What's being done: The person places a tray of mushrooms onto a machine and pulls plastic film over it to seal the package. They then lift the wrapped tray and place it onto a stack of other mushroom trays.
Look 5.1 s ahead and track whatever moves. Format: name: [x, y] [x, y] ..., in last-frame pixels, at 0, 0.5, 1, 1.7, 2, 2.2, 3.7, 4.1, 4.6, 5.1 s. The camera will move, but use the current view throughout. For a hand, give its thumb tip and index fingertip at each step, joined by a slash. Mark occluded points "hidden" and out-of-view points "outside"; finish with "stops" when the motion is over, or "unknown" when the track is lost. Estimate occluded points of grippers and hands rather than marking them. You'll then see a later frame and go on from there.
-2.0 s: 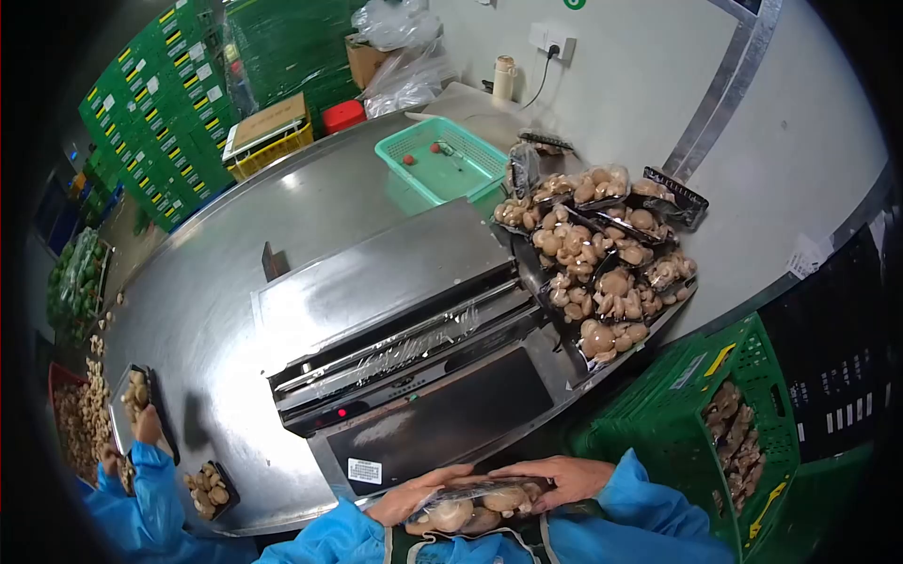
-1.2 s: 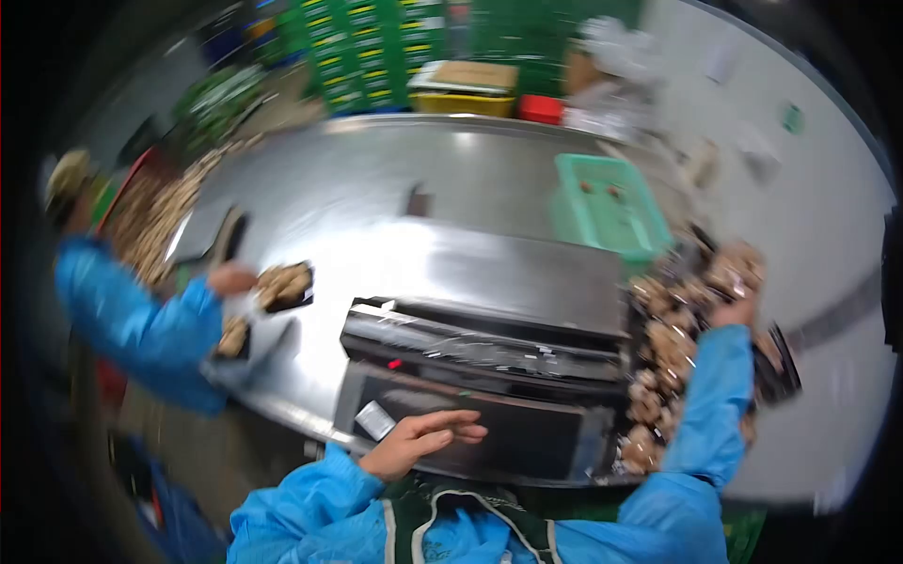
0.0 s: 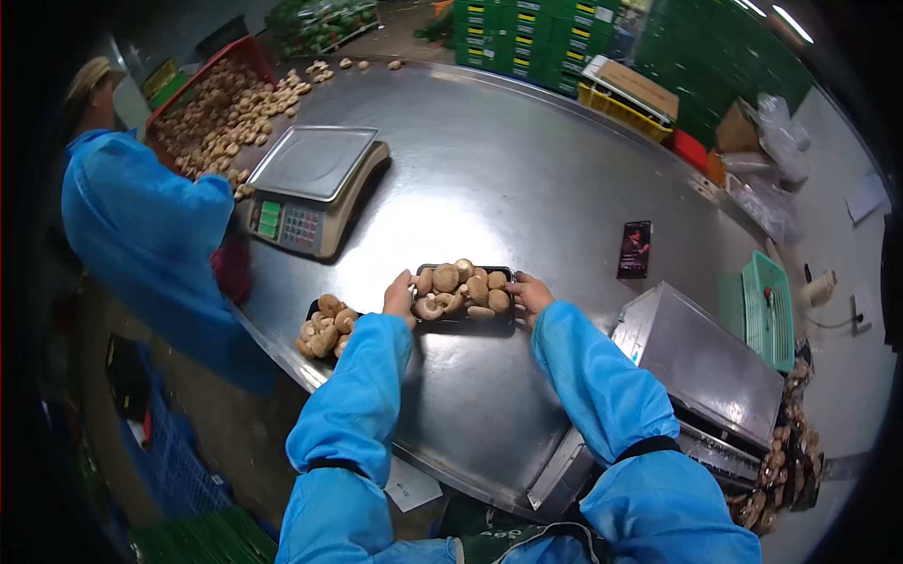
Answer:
black tray of mushrooms: [463, 292] [691, 328] [731, 385] [731, 385] [731, 385] [731, 385] [661, 499] [657, 500] [641, 523] [621, 533]
clear plastic film: [636, 410] [636, 410] [636, 410] [685, 415] [768, 296] [703, 294] [624, 454] [618, 459] [602, 488] [592, 501]
left hand: [406, 269]/[415, 272] [648, 275]/[652, 281] [706, 358]/[700, 347] [729, 444]/[733, 440] [807, 341]/[828, 344] [726, 302]/[758, 307] [640, 496]/[638, 486] [636, 477]/[636, 476] [635, 481]/[633, 478] [652, 496]/[653, 492]
right hand: [503, 284]/[512, 273] [745, 340]/[733, 328] [769, 432]/[775, 412] [793, 470]/[793, 467] [833, 394]/[840, 381] [794, 362]/[793, 343] [705, 494]/[698, 495] [705, 503]/[700, 504] [678, 543]/[673, 545] [634, 538]/[631, 531]

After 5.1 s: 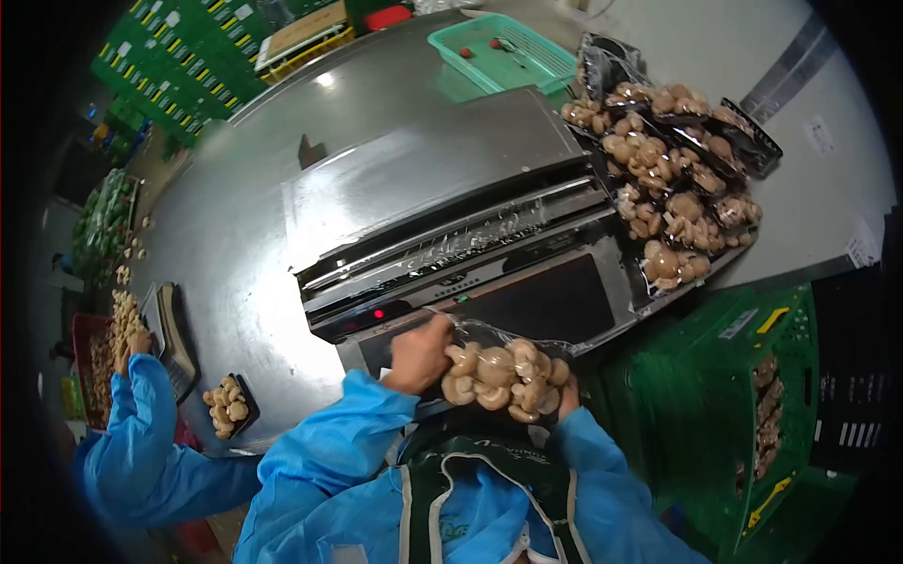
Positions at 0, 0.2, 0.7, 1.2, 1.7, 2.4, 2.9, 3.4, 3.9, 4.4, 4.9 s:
black tray of mushrooms: [504, 378] [505, 408] [443, 492] [471, 482] [646, 221] hidden hidden hidden hidden [673, 73] [673, 73]
black tray of mushrooms: [230, 406] [230, 406] [230, 406] [230, 406] [230, 406] [230, 406] [239, 400] [244, 388] [219, 299] [397, 155] [407, 179]
clear plastic film: [504, 355] [503, 386] [485, 342] [465, 294] [448, 252] stops
left hand: [450, 333]/[447, 328] [461, 373]/[466, 366] [407, 495]/[458, 445] [409, 496]/[437, 459] [518, 332]/[561, 300] [278, 395]/[277, 380] [203, 427]/[207, 431] [203, 408]/[215, 404] [167, 338]/[185, 325] [308, 153]/[334, 164] [299, 294]/[306, 272]
right hand: [545, 366]/[538, 362] [521, 387]/[510, 387] [475, 425]/[461, 403] [511, 455]/[488, 440] [729, 242]/[700, 223] [648, 44]/[651, 39] [212, 274]/[223, 268] [238, 381]/[239, 357] [196, 281]/[203, 268] [436, 107]/[437, 111] [543, 184]/[510, 175]

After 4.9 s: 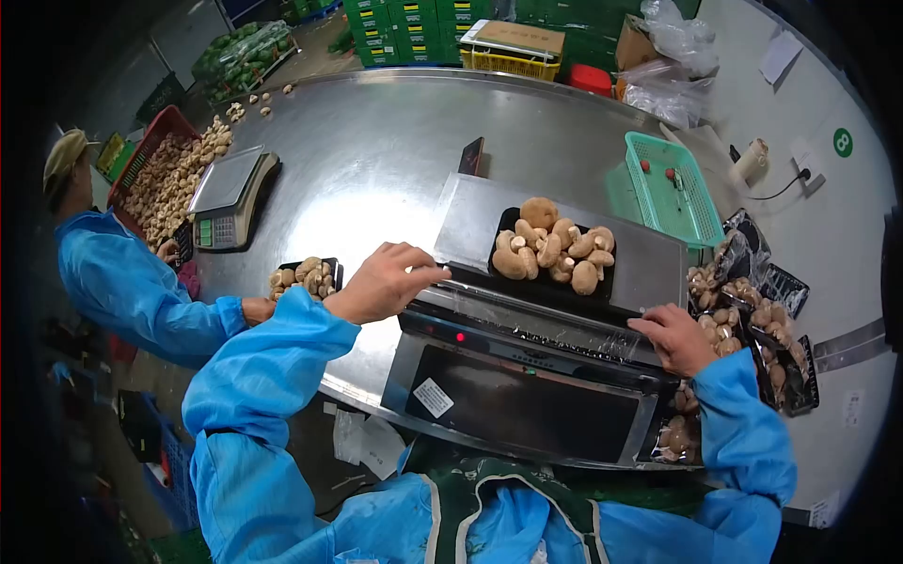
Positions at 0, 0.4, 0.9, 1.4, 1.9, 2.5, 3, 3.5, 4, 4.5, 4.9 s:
black tray of mushrooms: [553, 251] [553, 251] [553, 251] [553, 251] [556, 258] [513, 412] [511, 426] [531, 451] [476, 535] [508, 503] [696, 431]
clear plastic film: [543, 324] [542, 325] [546, 317] [571, 202] [559, 252] [514, 402] [516, 404] [534, 433] [487, 524] [554, 338] [554, 338]
left hand: [425, 284]/[447, 274] [475, 300]/[484, 295] [459, 289]/[458, 291] [492, 172]/[539, 165] [512, 217]/[533, 200] [445, 375]/[457, 379] [438, 384]/[434, 395] [524, 400]/[525, 395] [488, 510]/[508, 529] [486, 469]/[516, 463] [665, 431]/[673, 410]
right hand: [654, 335]/[639, 315] [634, 337]/[625, 326] [652, 332]/[651, 333] [650, 215]/[623, 194] [615, 262]/[612, 240] [612, 413]/[588, 412] [600, 435]/[588, 445] [559, 463]/[554, 461] [561, 503]/[564, 488] [542, 537]/[544, 502] [714, 481]/[708, 465]

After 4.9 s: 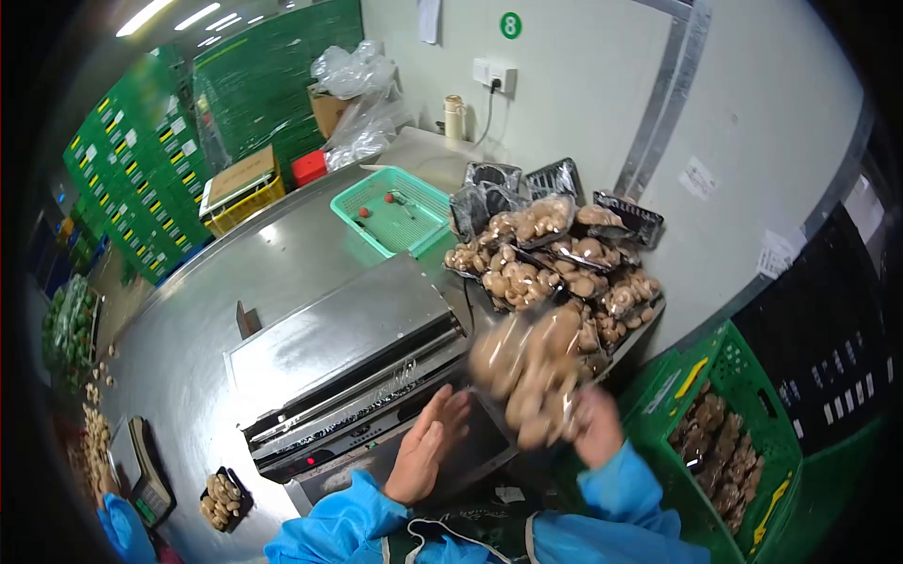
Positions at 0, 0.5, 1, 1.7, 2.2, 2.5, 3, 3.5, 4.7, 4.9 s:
black tray of mushrooms: [531, 371] [531, 188] [507, 195] hidden hidden hidden hidden [517, 198] hidden hidden
left hand: [438, 421]/[450, 394] [274, 482]/[277, 468] [202, 483]/[204, 476] [208, 450]/[206, 447] [208, 434]/[207, 434] [214, 452]/[210, 450] [210, 435]/[208, 436] [208, 434]/[208, 433] [229, 365]/[231, 364] [226, 370]/[229, 366]
right hand: [590, 388]/[572, 382] [534, 161]/[531, 167] [520, 183]/[534, 181] [482, 189]/[490, 176] [490, 202]/[499, 188] [488, 200]/[489, 182] [488, 197]/[493, 179] [499, 149]/[507, 151] [447, 208]/[446, 192] [451, 221]/[454, 194]

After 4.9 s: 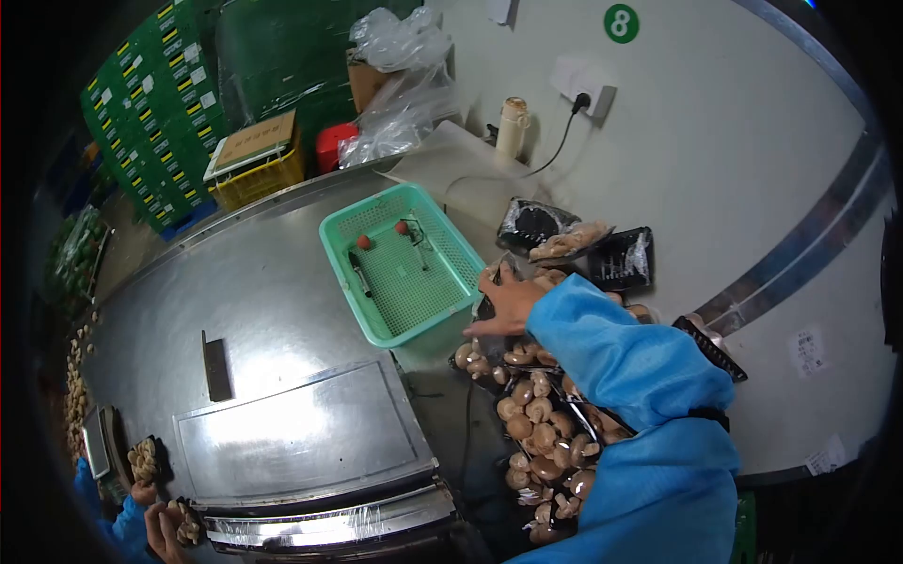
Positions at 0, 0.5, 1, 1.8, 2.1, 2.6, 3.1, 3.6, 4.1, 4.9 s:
black tray of mushrooms: [186, 522] [186, 522] [186, 522] [189, 517] [155, 509] [248, 456] [261, 458] [261, 458] [261, 458] outside
wrapped black tray of mushrooms: [501, 292] [549, 276] [575, 270] hidden hidden hidden hidden [588, 263] stops
clear plastic film: [325, 525] [325, 525] [325, 525] [325, 525] [325, 525] [325, 525] [310, 510] [292, 526] [275, 384] outside
left hand: [163, 516]/[166, 505] [158, 559]/[147, 540] outside [158, 519]/[165, 515] [122, 509]/[130, 503] [170, 448]/[198, 440] [203, 536]/[207, 530] [174, 556]/[174, 554] [196, 429]/[193, 401] outside
right hand: [471, 334]/[487, 276] [569, 297]/[571, 268] [595, 273]/[597, 252] [181, 512]/[185, 488] [149, 508]/[152, 484] [249, 453]/[265, 431] [383, 521]/[346, 522] outside [295, 397]/[256, 381] outside

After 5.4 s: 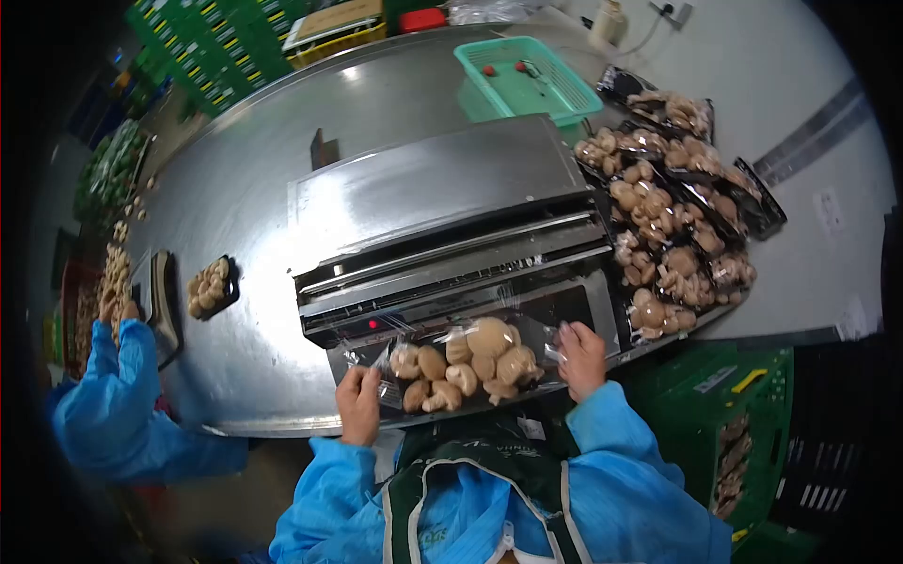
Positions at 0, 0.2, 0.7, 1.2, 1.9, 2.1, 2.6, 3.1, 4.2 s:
black tray of mushrooms: [463, 368] [488, 404] [487, 461] [429, 495] [733, 242] [777, 155] hidden hidden [739, 125]
black tray of mushrooms: [212, 288] [212, 288] [212, 288] [212, 288] [212, 288] [212, 288] [212, 288] [214, 287] [405, 189]
clear plastic film: [463, 351] [481, 382] [495, 431] [442, 271] stops
left hand: [373, 370]/[377, 383] [392, 383]/[386, 389] [451, 414]/[458, 398] [430, 477]/[459, 448] [562, 376]/[569, 338] [537, 347]/[539, 313] [194, 328]/[193, 323] [187, 297]/[193, 296] [323, 199]/[339, 199]
right hand: [563, 326]/[560, 345] [591, 386]/[585, 402] [542, 448]/[524, 447] [461, 523]/[430, 463] [767, 284]/[750, 262] [797, 184]/[783, 172] [515, 66]/[505, 59] [219, 267]/[230, 251] [486, 151]/[481, 154]

